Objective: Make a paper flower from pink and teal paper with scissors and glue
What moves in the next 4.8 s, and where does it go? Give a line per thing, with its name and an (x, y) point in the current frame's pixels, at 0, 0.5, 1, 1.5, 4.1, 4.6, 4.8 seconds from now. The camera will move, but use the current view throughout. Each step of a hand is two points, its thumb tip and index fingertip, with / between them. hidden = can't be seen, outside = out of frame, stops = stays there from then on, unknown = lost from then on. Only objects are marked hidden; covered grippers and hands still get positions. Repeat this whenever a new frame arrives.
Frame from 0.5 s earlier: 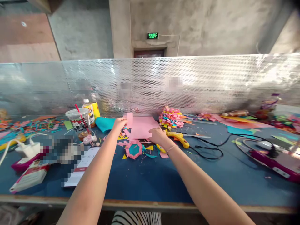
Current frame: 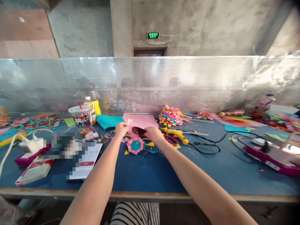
large pink paper sheet: (141, 121) (139, 122) (139, 123) (139, 123) (123, 109) (120, 94) (121, 92)
yellow-handled scissors: (162, 143) (162, 143) (162, 143) (163, 145) hidden (158, 126) (158, 125)
yellow glue gun: (177, 134) (177, 134) (178, 135) (194, 133) stops
left hand: (127, 126)/(128, 128) (125, 128)/(126, 127) (131, 130)/(134, 128) (136, 136)/(134, 133) (121, 120)/(119, 115) (121, 114)/(119, 111) (123, 113)/(122, 111)
right hand: (147, 131)/(145, 132) (146, 135)/(141, 131) (173, 132)/(174, 135) (163, 146)/(166, 144) unknown

